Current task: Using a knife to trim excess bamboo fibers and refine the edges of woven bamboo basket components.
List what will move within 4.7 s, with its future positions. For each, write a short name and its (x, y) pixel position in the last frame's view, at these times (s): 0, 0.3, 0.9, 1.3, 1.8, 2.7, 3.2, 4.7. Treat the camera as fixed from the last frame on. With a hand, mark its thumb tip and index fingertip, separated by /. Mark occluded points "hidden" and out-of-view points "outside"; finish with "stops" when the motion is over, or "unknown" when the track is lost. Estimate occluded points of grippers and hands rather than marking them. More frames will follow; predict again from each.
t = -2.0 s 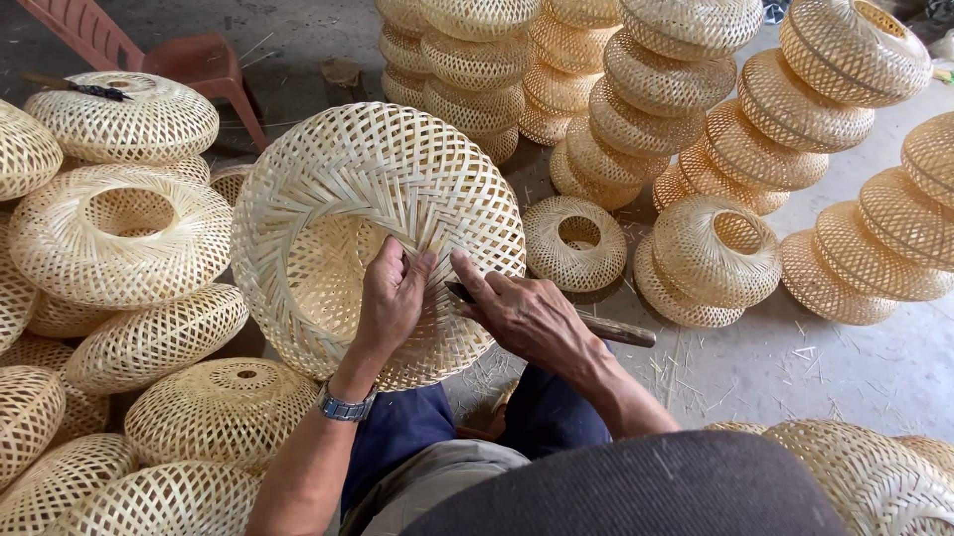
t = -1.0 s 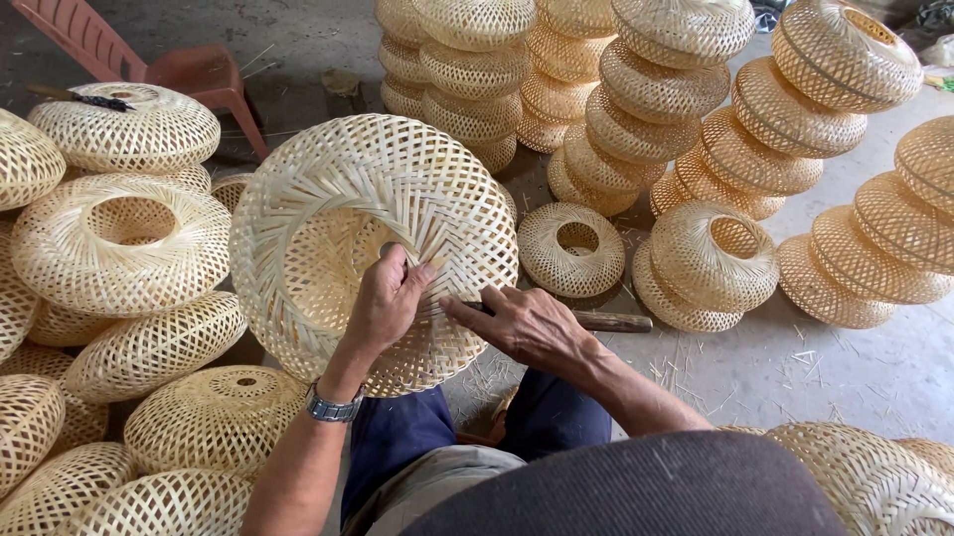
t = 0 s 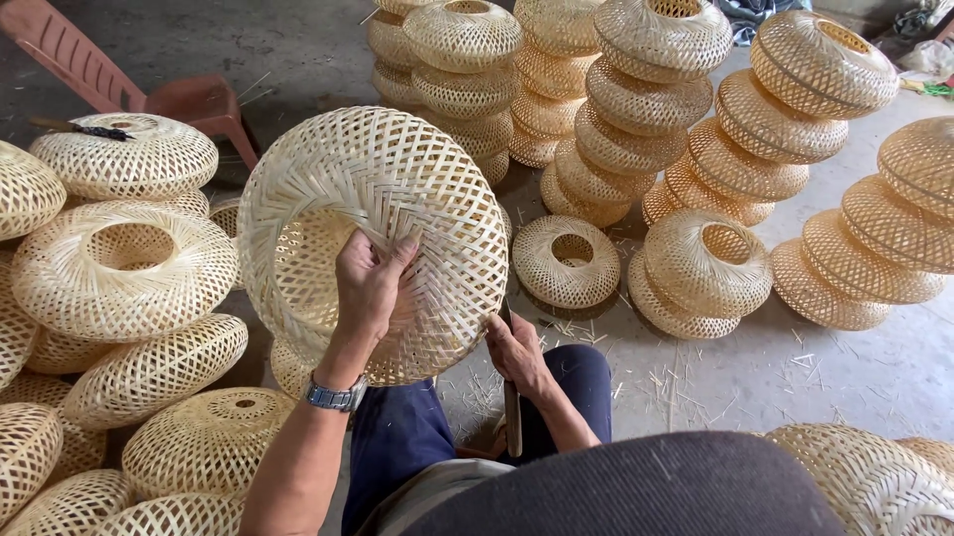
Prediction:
round woven bamboo basket: (373, 246) (356, 225) (372, 232) (374, 242) (375, 241) (387, 218) (360, 206) (357, 232)
wooden-handled knife: (511, 390) (529, 366) (546, 298) (554, 293) (555, 290) (542, 330) (517, 349) (496, 334)
left hand: (411, 239)/(406, 237) (415, 244)/(403, 234) (408, 260)/(406, 239) (409, 259)/(413, 240) (409, 256)/(416, 235) (388, 234)/(387, 189) (432, 258)/(390, 210) (432, 266)/(384, 240)
right hand: (494, 317)/(488, 332) (500, 308)/(511, 277) (493, 283)/(483, 259) (489, 297)/(484, 268) (483, 298)/(487, 273) (487, 299)/(516, 244) (481, 305)/(497, 260) (468, 282)/(486, 255)

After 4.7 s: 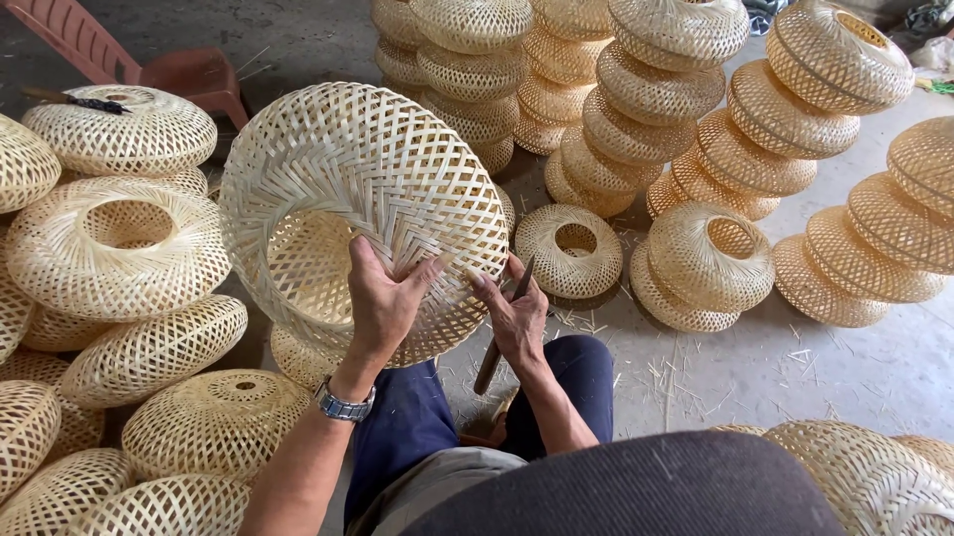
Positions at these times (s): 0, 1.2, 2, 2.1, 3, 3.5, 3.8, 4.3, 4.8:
round woven bamboo basket: (364, 223) (361, 220) (357, 199) (363, 197) (364, 184) (336, 177) (298, 150) (303, 192) (324, 218)
wooden-handled knife: (502, 331) (510, 321) (496, 328) (496, 325) (502, 306) (509, 333) (505, 329) (496, 321) (533, 326)
left hand: (441, 260)/(391, 233) (442, 271)/(378, 206) (419, 247)/(388, 251) (406, 243)/(386, 221) (406, 213)/(393, 204) (421, 236)/(405, 225) (427, 249)/(410, 238) (440, 274)/(424, 271) (445, 288)/(424, 288)
right hand: (475, 277)/(493, 249) (477, 264)/(493, 242) (458, 289)/(495, 245) (463, 291)/(499, 244) (463, 262)/(492, 228) (507, 258)/(505, 241) (510, 263)/(518, 225) (458, 267)/(482, 208) (509, 247)/(519, 215)

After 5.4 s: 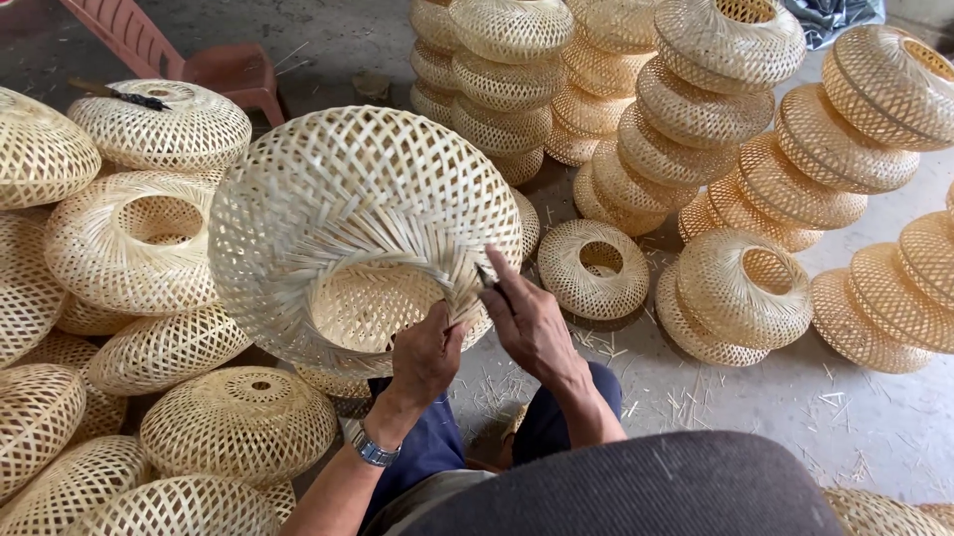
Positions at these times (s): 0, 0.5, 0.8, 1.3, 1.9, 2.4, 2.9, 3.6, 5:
round woven bamboo basket: (365, 241) (393, 256) stops
wooden-handled knife: (525, 328) (556, 301) (552, 303) (555, 351) (568, 339) (542, 321) (536, 326) (549, 306) (578, 340)
left hand: (466, 325)/(454, 318) (469, 353)/(461, 333) (470, 355)/(460, 336) (464, 351)/(458, 333) (469, 354)/(447, 322) (471, 353)/(458, 336) (469, 351)/(456, 328) (471, 354)/(459, 333) (470, 352)/(457, 339)
right hand: (486, 293)/(493, 245) (462, 290)/(453, 233) (463, 287)/(443, 244) (467, 351)/(440, 332) (462, 336)/(438, 302) (454, 301)/(448, 247) (452, 296)/(442, 252) (457, 288)/(448, 234) (536, 281)/(581, 234)

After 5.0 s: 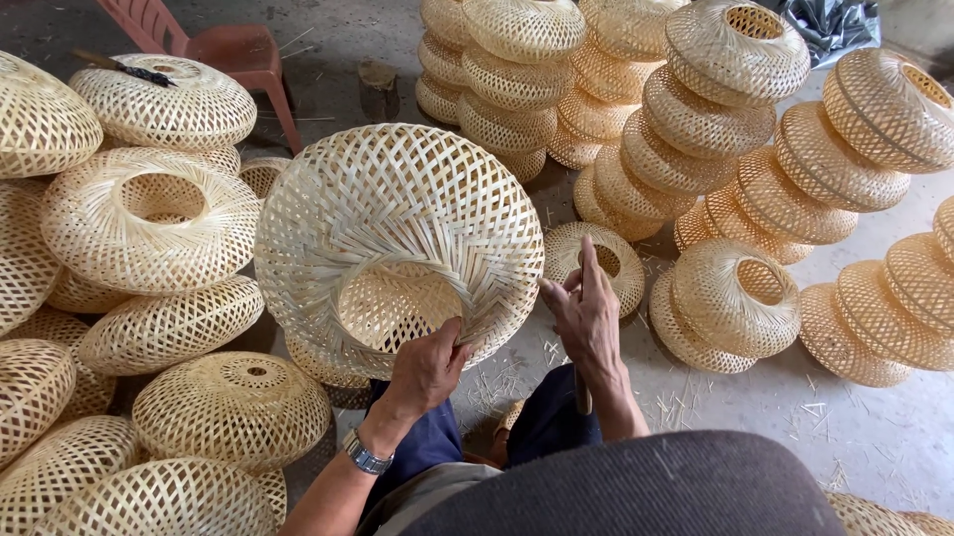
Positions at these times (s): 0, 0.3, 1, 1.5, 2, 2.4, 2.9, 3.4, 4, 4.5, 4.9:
round woven bamboo basket: (400, 250) (407, 253) (403, 242) (395, 247) (391, 261) (401, 260) (403, 252) (368, 241) (441, 201) (449, 214) (404, 253)
wooden-handled knife: (581, 342) (573, 341) (572, 324) (582, 323) (586, 316) (587, 308) (584, 308) (567, 334) (549, 361) (557, 361) (558, 351)
left hand: (473, 349)/(460, 335) (477, 355)/(466, 347) (421, 370)/(422, 358) (425, 364)/(430, 344) (362, 385)/(356, 378) (421, 443)/(428, 432) (295, 372)/(296, 360) (276, 323)/(317, 293) (267, 315)/(234, 233) (229, 345)/(223, 269) (231, 311)/(261, 273)
right hand: (543, 282)/(589, 237) (519, 309)/(554, 242) (541, 303)/(577, 230) (522, 305)/(553, 218) (526, 305)/(551, 220) (542, 298)/(556, 216) (536, 298)/(555, 217) (524, 325)/(573, 215) (584, 298)/(551, 291) (585, 303)/(570, 286) (536, 313)/(536, 277)

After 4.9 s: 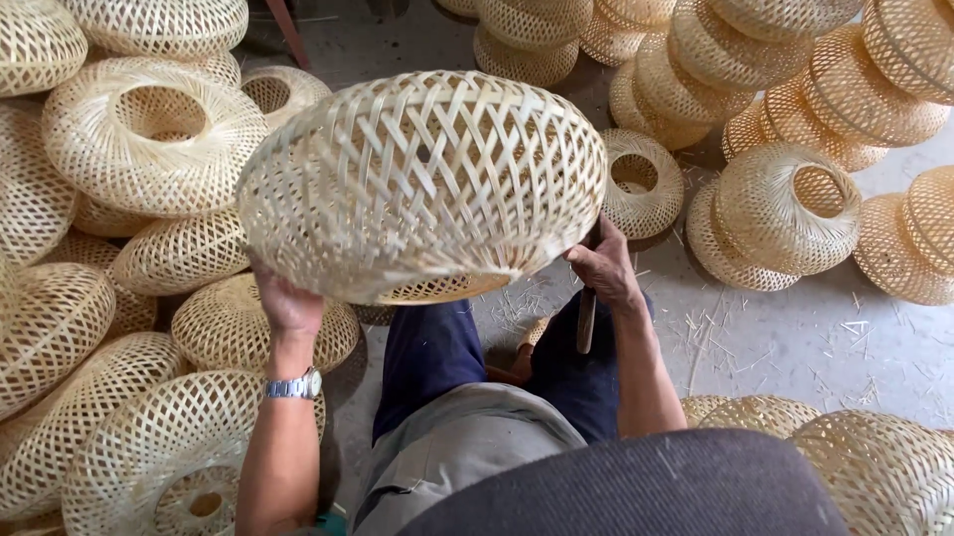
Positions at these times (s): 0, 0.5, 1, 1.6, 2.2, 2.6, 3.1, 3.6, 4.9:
round woven bamboo basket: (423, 188) (433, 201) (461, 148) (519, 133) (467, 174) (435, 178) (415, 186) (396, 178) (411, 162)
wooden-handled knife: (590, 290) (593, 291) (613, 278) (592, 308) (611, 294) (592, 283) (591, 277) (584, 273) (571, 278)
left hand: (247, 253)/(274, 213) (256, 260)/(274, 238) (226, 224)/(256, 193) (259, 240)/(245, 170) (228, 253)/(273, 206) (264, 258)/(259, 233) (455, 274)/(455, 259) (457, 271)/(451, 276) (438, 269)/(434, 216)
right hand: (568, 251)/(567, 212) (579, 248)/(583, 223) (622, 231)/(624, 187) (632, 228)/(629, 198) (635, 235)/(637, 184) (579, 245)/(577, 220) (571, 246)/(568, 198) (555, 238)/(563, 177) (544, 231)/(562, 177)

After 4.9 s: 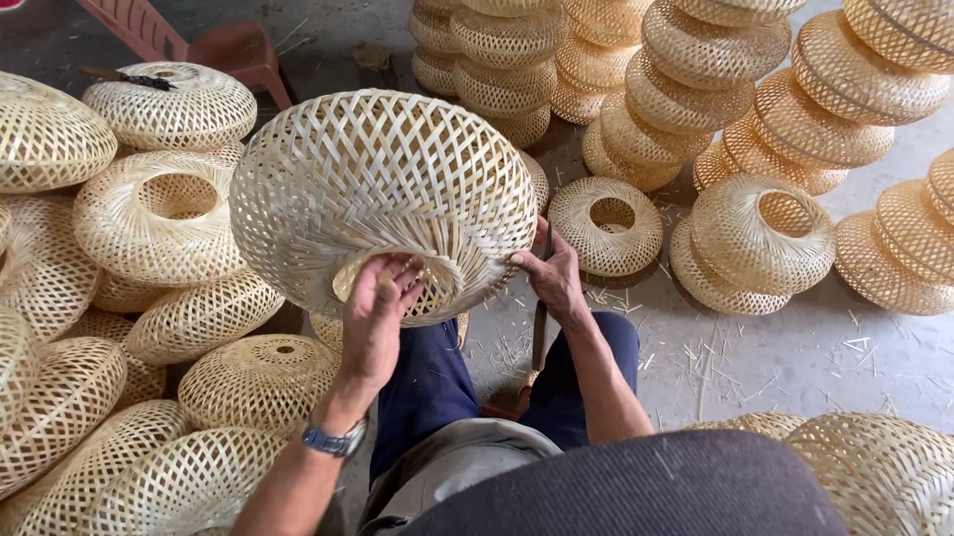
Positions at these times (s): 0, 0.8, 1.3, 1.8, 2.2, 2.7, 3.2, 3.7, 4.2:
round woven bamboo basket: (383, 208) (398, 187) (412, 147) (430, 174) (444, 142) (445, 171) (442, 164) (432, 164) (427, 161)
wooden-handled knife: (543, 301) (541, 371) (537, 335) (521, 327) (519, 351) (535, 346) (564, 283) (556, 283) (535, 312)
left hand: (406, 297)/(407, 253) (419, 198)/(400, 179) (449, 205)/(431, 176) (418, 159)/(417, 173) (441, 193)/(435, 181) (466, 192)/(448, 181) (478, 199)/(460, 184) (478, 204)/(461, 192) (442, 167)/(419, 156)
right hand: (510, 259)/(526, 211) (549, 328)/(542, 317) (542, 285)/(531, 270) (520, 287)/(517, 288) (554, 293)/(507, 284) (549, 292)/(532, 290) (530, 249)/(571, 212) (527, 253)/(567, 213) (529, 273)/(528, 253)

